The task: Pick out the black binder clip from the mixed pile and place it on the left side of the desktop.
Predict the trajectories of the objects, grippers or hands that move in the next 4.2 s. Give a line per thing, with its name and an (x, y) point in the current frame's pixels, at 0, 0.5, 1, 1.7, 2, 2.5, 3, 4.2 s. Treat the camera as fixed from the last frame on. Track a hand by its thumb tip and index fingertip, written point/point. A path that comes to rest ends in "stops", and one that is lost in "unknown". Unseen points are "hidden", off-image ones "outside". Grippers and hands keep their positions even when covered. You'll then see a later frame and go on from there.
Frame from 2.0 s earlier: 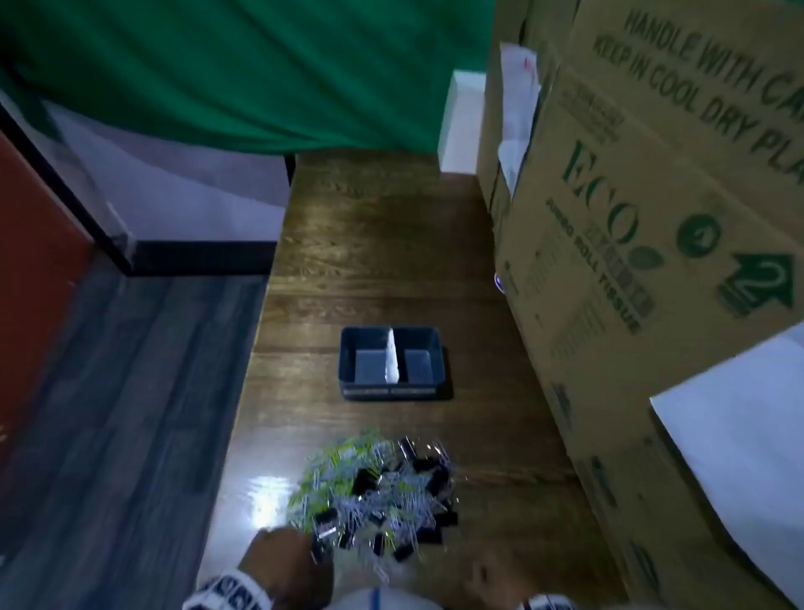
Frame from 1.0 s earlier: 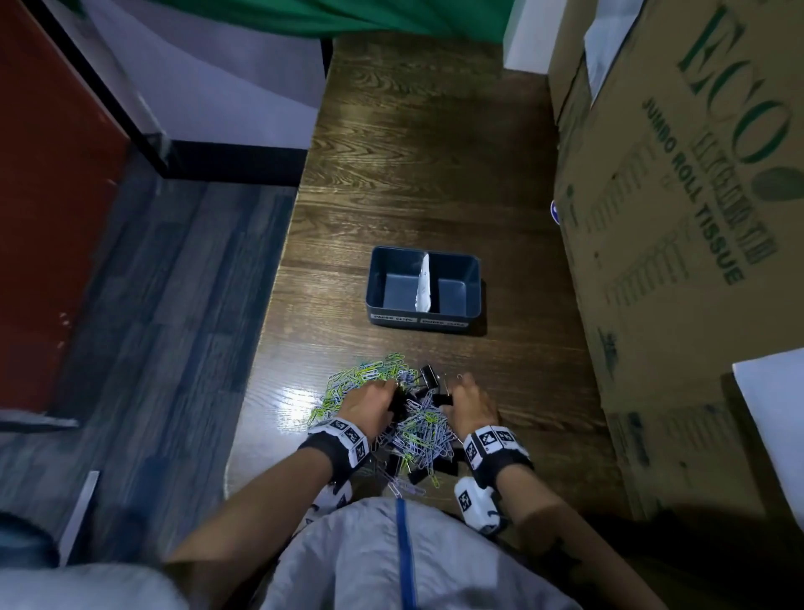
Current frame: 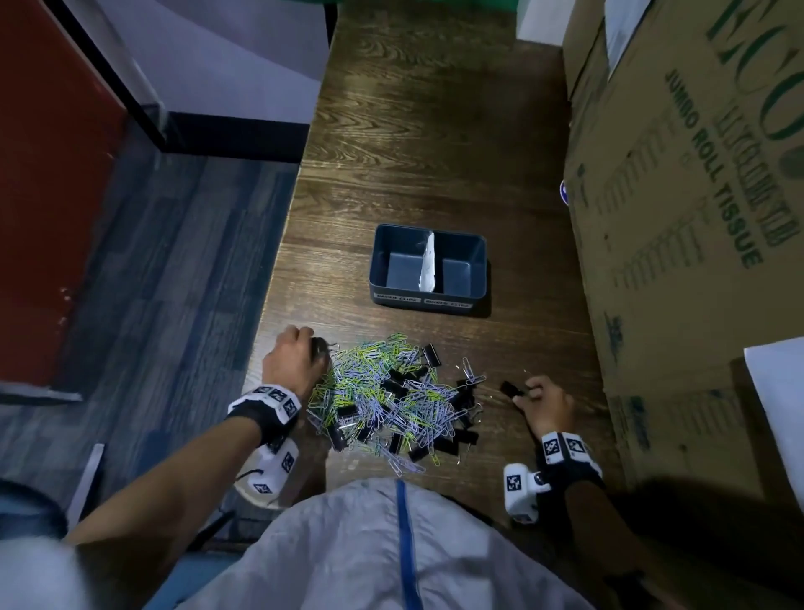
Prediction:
black binder clip: (394, 387) (412, 386) (378, 368) (307, 394) (273, 396) stops
black binder clip: (345, 411) (345, 411) (345, 411) (345, 411) (345, 411) (346, 413) (342, 372) (291, 349)
black binder clip: hidden (452, 393) (444, 389) (495, 368) (497, 374) (543, 376) (533, 368) (533, 368)
black binder clip: hidden hidden hidden hidden hidden (457, 386) (458, 386) (460, 404)
left hand: (325, 355)/(311, 337) (392, 392)/(414, 364) (380, 374)/(385, 368) (296, 406)/(294, 397) (339, 451)/(347, 429) (335, 454)/(342, 432) (341, 381)/(338, 374) (421, 368)/(439, 336)
right hand: (515, 402)/(523, 391) (447, 403)/(458, 391) (446, 396)/(454, 394) (496, 377)/(497, 360) (497, 383)/(499, 368) (536, 395)/(537, 371) (462, 405)/(459, 374) (455, 417)/(452, 404)

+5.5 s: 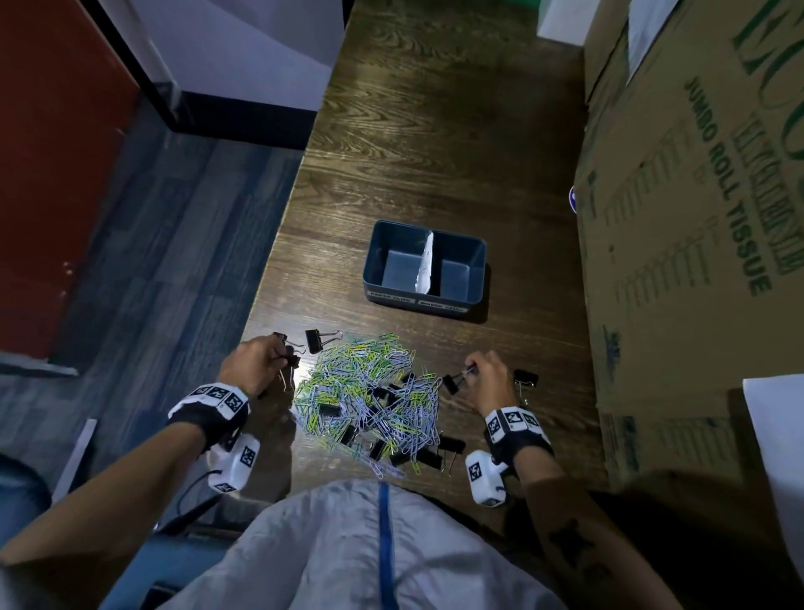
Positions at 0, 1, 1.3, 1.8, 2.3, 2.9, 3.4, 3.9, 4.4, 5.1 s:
black binder clip: hidden (409, 377) (391, 381) (299, 364) (284, 403) (265, 410) stops
black binder clip: (329, 410) (329, 410) (329, 410) (329, 410) (329, 410) (353, 406) (373, 403) (261, 355) (264, 361) (268, 370)
black binder clip: (348, 435) (348, 435) (348, 435) (348, 435) (348, 435) (348, 435) (348, 435) (348, 435) (348, 435) (328, 429)
black binder clip: (450, 384) (497, 374) stops
black binder clip: hidden (448, 388) (473, 383) (514, 387) (515, 399) stops
black binder clip: (451, 444) (451, 444) (451, 444) (451, 444) (446, 443) (446, 434) (459, 427) (515, 396) hidden hidden
left hand: (282, 365)/(283, 358) (398, 403)/(399, 378) (395, 393)/(394, 381) (295, 378)/(298, 374) (271, 407)/(273, 400) (357, 420)/(359, 396) (358, 409)/(373, 392) (267, 357)/(263, 349) (303, 392)/(300, 379) (365, 447)/(370, 441)
right hand: (468, 376)/(464, 369) (444, 405)/(442, 381) (457, 385)/(464, 375) (519, 403)/(514, 391) (449, 447)/(452, 425) (442, 446)/(440, 420) (455, 438)/(457, 425) (524, 403)/(523, 394) (495, 423)/(487, 411) (429, 468)/(427, 449)

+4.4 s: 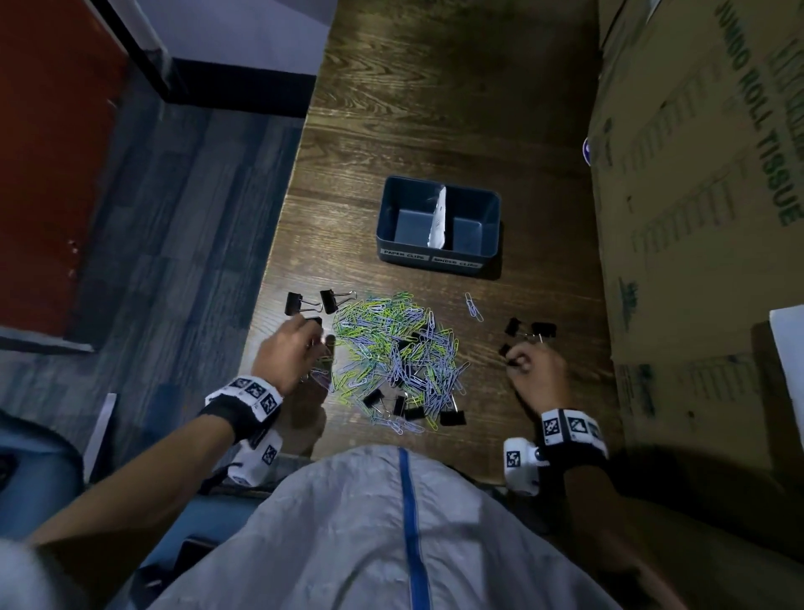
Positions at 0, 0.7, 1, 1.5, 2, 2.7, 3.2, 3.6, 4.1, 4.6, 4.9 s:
black binder clip: (373, 397) (353, 380) (346, 375) (303, 386) (288, 387) stops
black binder clip: (452, 418) (453, 406) (483, 389) (532, 361) (538, 390) stops
pile of colored paper clips: (394, 353) (394, 353) (394, 353) (394, 353) (394, 353) (410, 346) (407, 343) (411, 343) (407, 340) stops
left hand: (322, 350)/(318, 338) (385, 401)/(390, 395) (348, 375)/(353, 371) (291, 397)/(300, 382) (343, 393)/(357, 357) (386, 362)/(400, 324) (386, 347)/(386, 316) (388, 370)/(400, 347) (392, 365)/(405, 354) (403, 362)/(415, 339) (398, 350)/(406, 338)
right hand: (511, 375)/(504, 364) (448, 419)/(446, 402) (475, 383)/(480, 376) (524, 373)/(527, 362) (458, 380)/(453, 355) (439, 376)/(439, 344) (433, 363)/(429, 338) (444, 364)/(438, 346) (442, 355)/(421, 339) (443, 358)/(433, 334) (443, 358)/(436, 332)

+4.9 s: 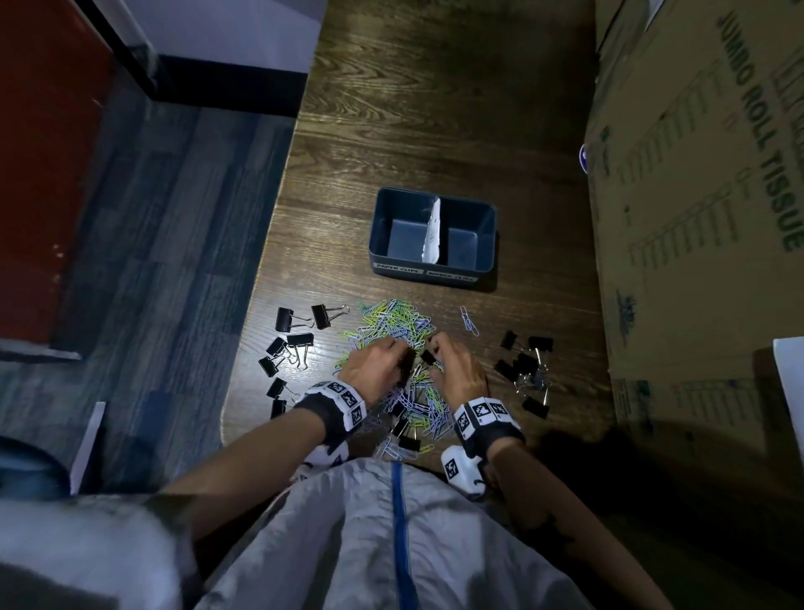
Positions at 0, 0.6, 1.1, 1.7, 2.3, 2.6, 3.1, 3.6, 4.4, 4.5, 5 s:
black binder clip: (407, 361) (401, 362) (398, 366) (314, 347) (303, 360) stops
black binder clip: (408, 443) (408, 443) (408, 443) (408, 443) hidden hidden hidden (329, 385) (308, 381) stops
black binder clip: hidden hidden hidden (403, 404) (403, 404) (403, 404) (403, 404) (403, 404) (404, 395) (404, 390) (405, 380)
black binder clip: (428, 358) (425, 365) (477, 356) (521, 347) (527, 366) stops
small black binder clip: (430, 340) (430, 340) (430, 340) (430, 340) (433, 341) (434, 349) (436, 346) (437, 349) (522, 350) stops
left hand: (392, 367)/(400, 355) (383, 376)/(396, 353) (390, 361)/(393, 357) (309, 354)/(311, 343) (392, 439)/(411, 428) (405, 421)/(414, 408) (410, 410)/(422, 404) (329, 398)/(336, 380) (362, 408)/(390, 387) (374, 409)/(411, 387) (400, 390)/(406, 365)
right hand: (438, 374)/(431, 348) (429, 373)/(421, 349) (467, 358)/(465, 349) (520, 353)/(511, 344) (430, 359)/(434, 329) (439, 357)/(434, 337) (444, 359)/(440, 357) (441, 357)/(432, 340) (517, 355)/(517, 343) (475, 368)/(472, 361) (413, 421)/(409, 402)

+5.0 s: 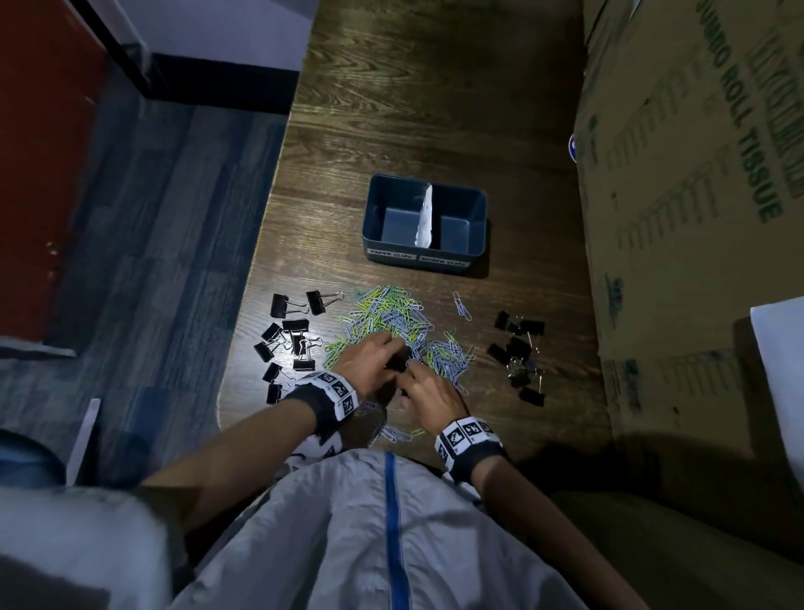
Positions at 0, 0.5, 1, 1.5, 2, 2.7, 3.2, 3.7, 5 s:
black binder clip: (398, 360) (336, 322) (303, 325) stops
black binder clip: hidden hidden hidden hidden (404, 359) (406, 360) (415, 364) (409, 355) (293, 292)
black binder clip: (387, 392) (417, 371) (520, 349) hidden hidden hidden hidden hidden hidden
left hand: (395, 374)/(400, 349) (351, 337)/(337, 312) (304, 345)/(300, 319) (352, 368)/(380, 337) (362, 388)/(386, 365) (392, 362)/(393, 357) (397, 380)/(413, 354) (394, 360)/(406, 346) (354, 355)/(353, 329)
right hand: (408, 404)/(403, 386) (409, 379)/(409, 359) (520, 362)/(525, 347) (453, 386)/(444, 346) (446, 390)/(447, 377) (438, 378)/(431, 376) (433, 386)/(417, 358) (424, 381)/(431, 366) (516, 350)/(516, 338)

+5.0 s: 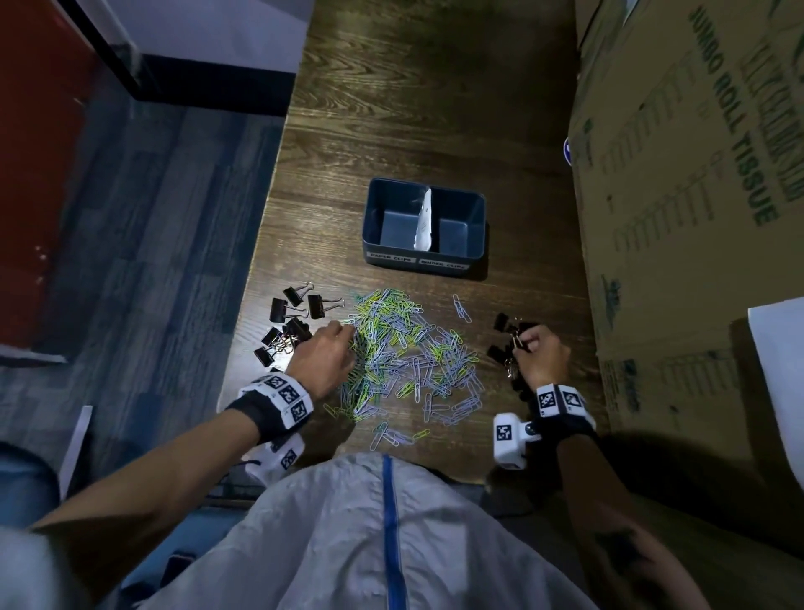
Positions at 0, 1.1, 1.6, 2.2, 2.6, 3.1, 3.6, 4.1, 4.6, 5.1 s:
left hand: (356, 358)/(354, 333) (387, 346)/(383, 327) (416, 373)/(406, 320) (398, 394)/(387, 346) (362, 398)/(368, 369) (344, 437)/(339, 406) (383, 409)/(375, 401) (398, 402)/(394, 397) (388, 346)/(392, 334) (415, 353)/(413, 309)
right hand: (516, 352)/(516, 340) (435, 376)/(437, 362) (419, 352)/(419, 308) (435, 387)/(436, 352) (453, 412)/(447, 389) (413, 460)/(431, 440) (415, 406)/(428, 410) (453, 402)/(458, 379) (441, 380)/(449, 381) (438, 389)/(429, 341)

